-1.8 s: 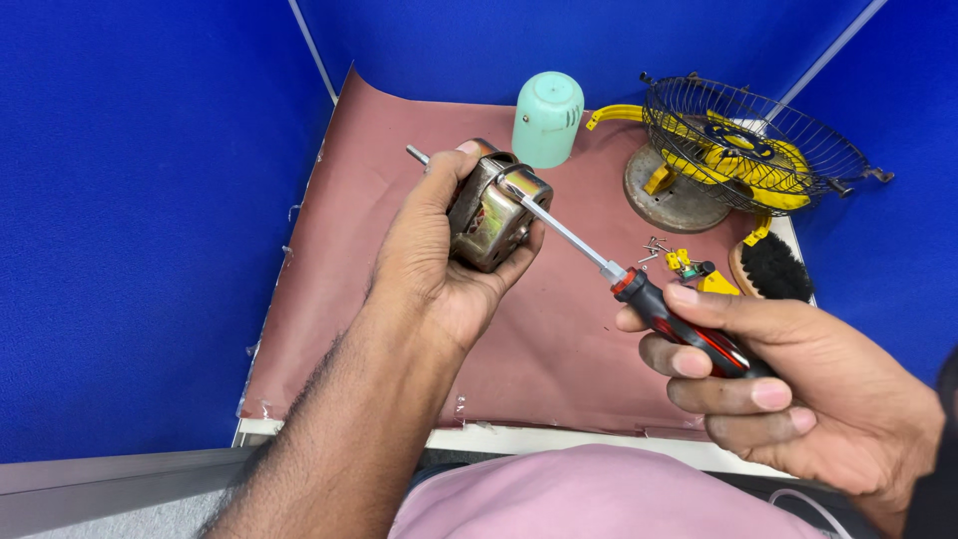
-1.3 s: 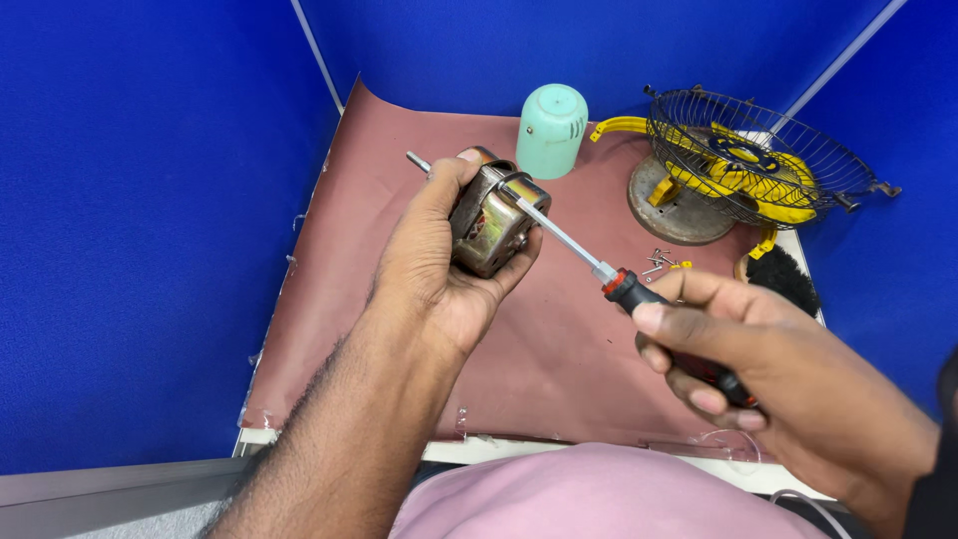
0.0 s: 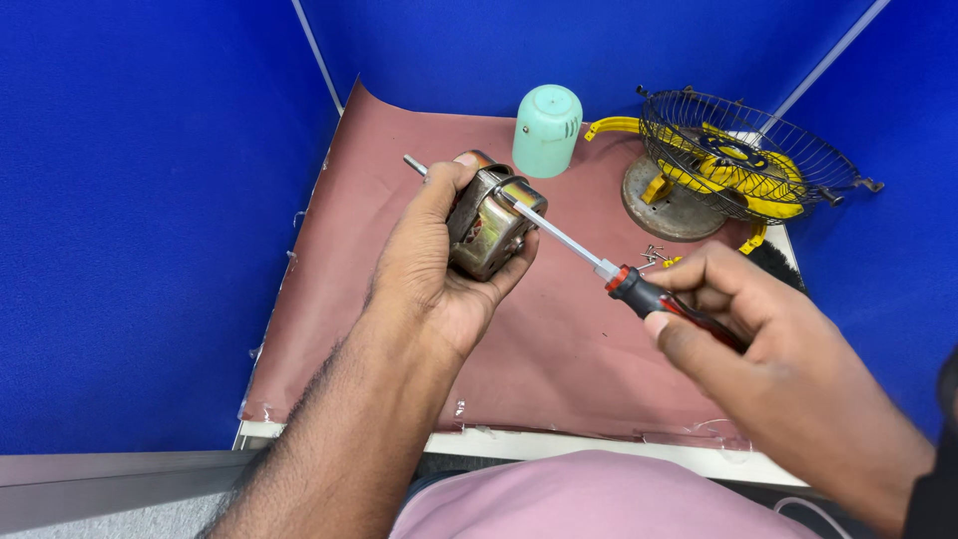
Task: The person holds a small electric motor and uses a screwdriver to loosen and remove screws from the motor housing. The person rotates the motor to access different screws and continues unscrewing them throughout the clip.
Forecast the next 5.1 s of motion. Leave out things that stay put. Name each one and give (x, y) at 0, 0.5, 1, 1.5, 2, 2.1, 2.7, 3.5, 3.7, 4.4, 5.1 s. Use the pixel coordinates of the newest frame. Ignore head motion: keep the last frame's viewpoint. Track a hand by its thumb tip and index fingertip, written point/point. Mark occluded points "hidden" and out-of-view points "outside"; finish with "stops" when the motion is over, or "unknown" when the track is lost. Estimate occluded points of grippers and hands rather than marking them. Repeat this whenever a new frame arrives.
right hand: (652, 324)/(648, 294) (659, 341)/(662, 323) (683, 294)/(628, 328) (660, 331)/(678, 300) (677, 289)/(620, 340) (675, 290)/(626, 337) (656, 310)/(654, 327) (706, 272)/(654, 312) (700, 269)/(650, 306) (697, 270)/(645, 311) (671, 289)/(663, 310)

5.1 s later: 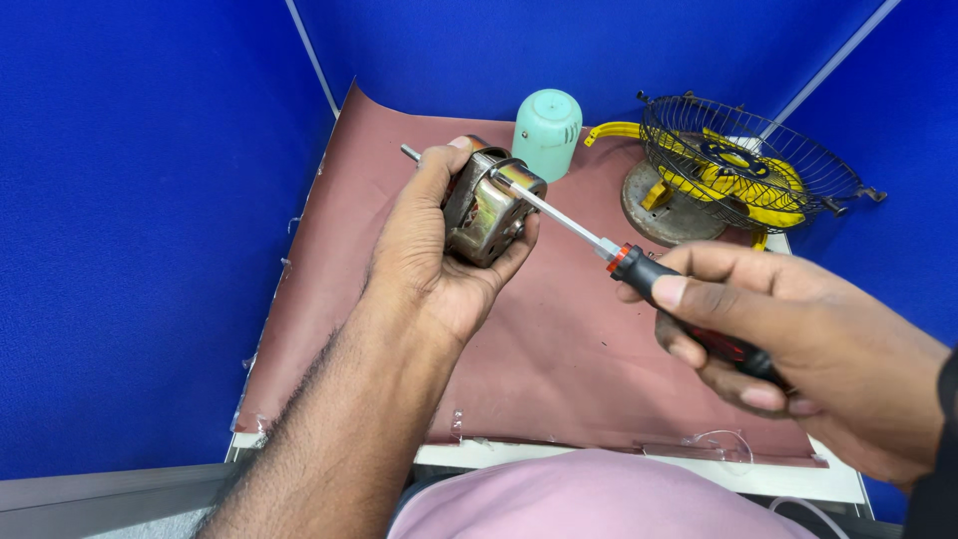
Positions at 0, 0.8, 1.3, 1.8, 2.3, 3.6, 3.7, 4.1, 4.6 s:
red and black screwdriver: (623, 260) (632, 265) (623, 266) (635, 260) (660, 271) (624, 264) (621, 265) (627, 256) (648, 268)
right hand: (672, 287)/(663, 310) (707, 271)/(657, 319) (694, 273)/(640, 316) (670, 321)/(681, 281) (740, 281)/(685, 332) (695, 270)/(641, 320) (680, 281)/(636, 318) (660, 312)/(671, 272) (724, 277)/(661, 329)

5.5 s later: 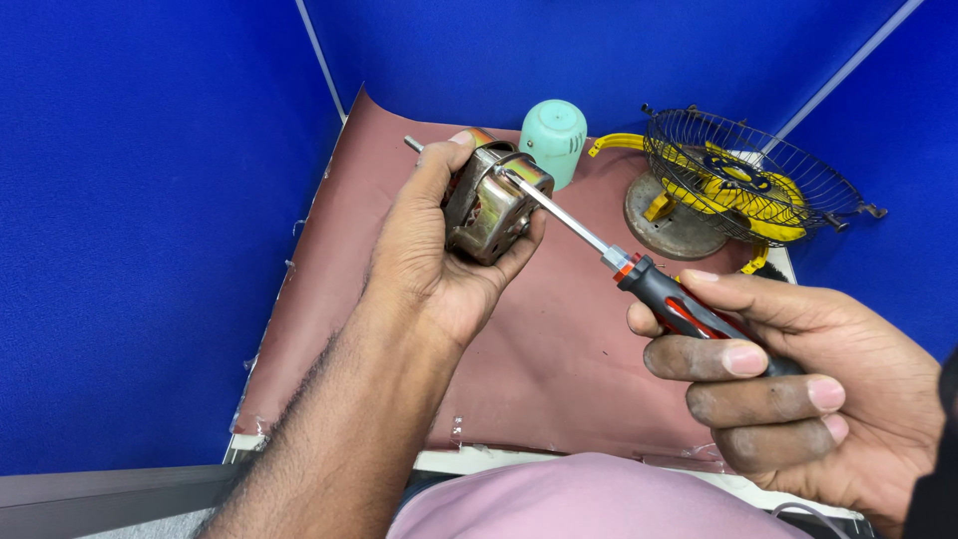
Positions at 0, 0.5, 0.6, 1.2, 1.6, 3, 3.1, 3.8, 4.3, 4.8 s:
left hand: (465, 139)/(479, 146) (462, 138)/(476, 141) (462, 139)/(476, 144) (459, 146)/(470, 150) (463, 139)/(474, 142) (458, 142)/(473, 146) (458, 140)/(473, 143) (463, 134)/(475, 135) (457, 139)/(472, 146) (449, 147)/(459, 151)
right hand: (702, 278)/(662, 328) (697, 274)/(654, 323) (695, 276)/(646, 327) (689, 317)/(689, 322) (703, 287)/(660, 337) (692, 299)/(649, 330) (701, 294)/(647, 343) (695, 284)/(656, 327) (658, 310)/(668, 292) (668, 314)/(650, 338)

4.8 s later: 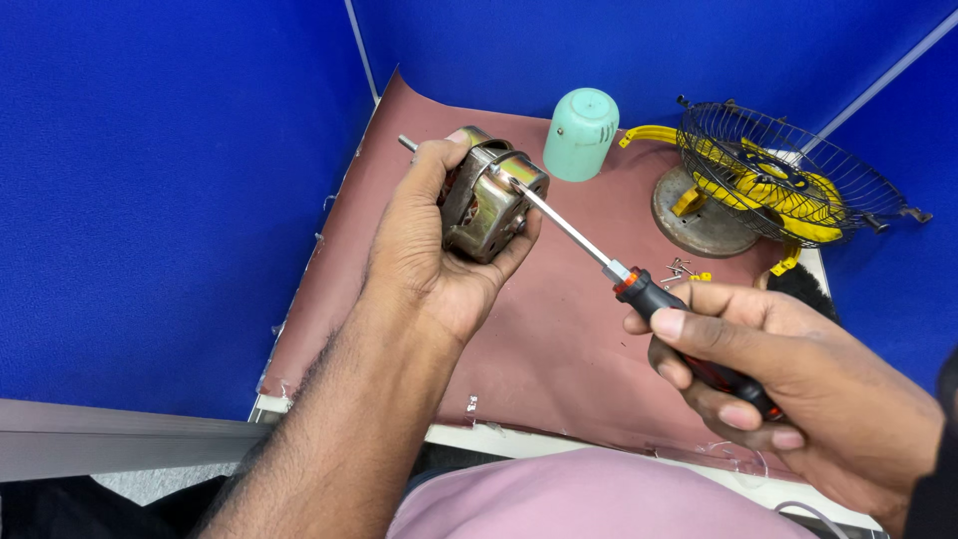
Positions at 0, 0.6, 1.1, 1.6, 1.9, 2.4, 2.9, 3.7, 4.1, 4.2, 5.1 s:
red and black screwdriver: (630, 283) (634, 281) (632, 275) (634, 279) (636, 280) (639, 266) (636, 281) (633, 277) (632, 261) (633, 260) (622, 277)
left hand: (463, 144)/(473, 147) (467, 131)/(480, 131) (472, 128)/(485, 129) (472, 135)/(485, 135) (473, 137)/(482, 142) (473, 132)/(485, 137) (472, 122)/(482, 126) (476, 131)/(489, 132) (464, 133)/(474, 140) stops
right hand: (679, 323)/(660, 347) (699, 298)/(656, 345) (704, 291)/(661, 339) (707, 294)/(660, 338) (708, 294)/(661, 341) (661, 320)/(674, 295) (696, 314)/(656, 346) (699, 287)/(660, 336) (654, 317)/(675, 289) (661, 316)/(684, 278) (685, 285)/(659, 332)

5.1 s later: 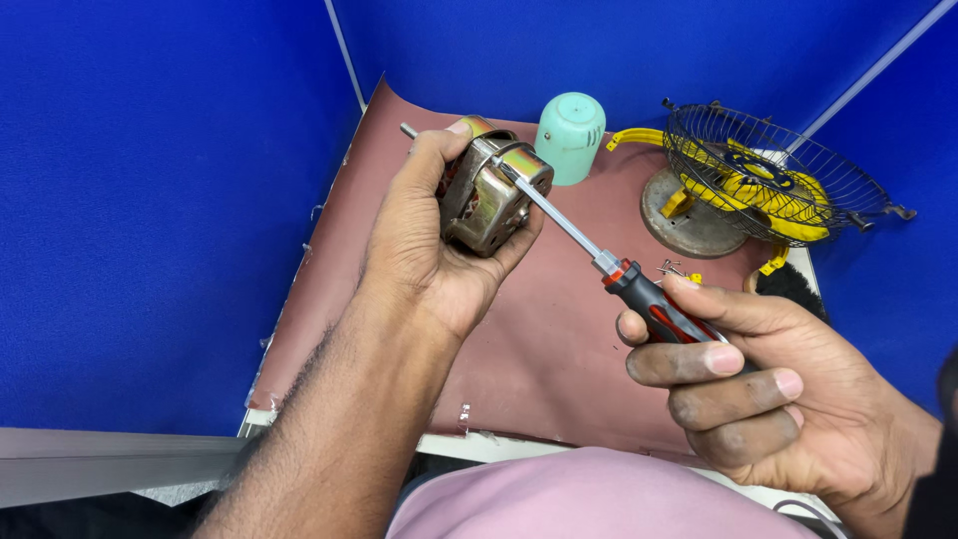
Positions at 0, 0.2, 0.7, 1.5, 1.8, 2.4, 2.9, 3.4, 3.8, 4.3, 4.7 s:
right hand: (683, 283)/(657, 330) (683, 282)/(634, 335) (631, 325)/(652, 313) (681, 279)/(641, 330) (680, 288)/(634, 340) (644, 304)/(619, 327) (659, 315)/(644, 306) (685, 286)/(631, 314) (678, 293)/(662, 319) (694, 295)/(655, 316) (696, 283)/(629, 327)

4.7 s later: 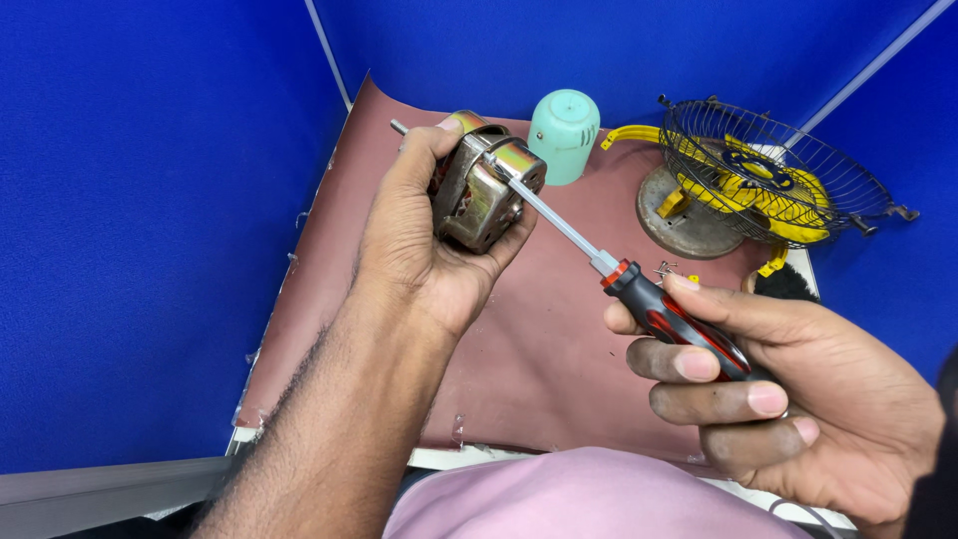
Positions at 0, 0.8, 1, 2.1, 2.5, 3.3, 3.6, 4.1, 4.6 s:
red and black screwdriver: (618, 275) (634, 264) (637, 263) (615, 272) (628, 262) (617, 280) (618, 279) (615, 275) (628, 271)
right hand: (690, 284)/(625, 329) (664, 324)/(679, 289) (656, 318)/(670, 279) (686, 280)/(630, 321) (657, 319)/(675, 286) (680, 285)/(630, 340) (681, 283)/(645, 334) (670, 290)/(617, 334) (636, 317)/(648, 305)

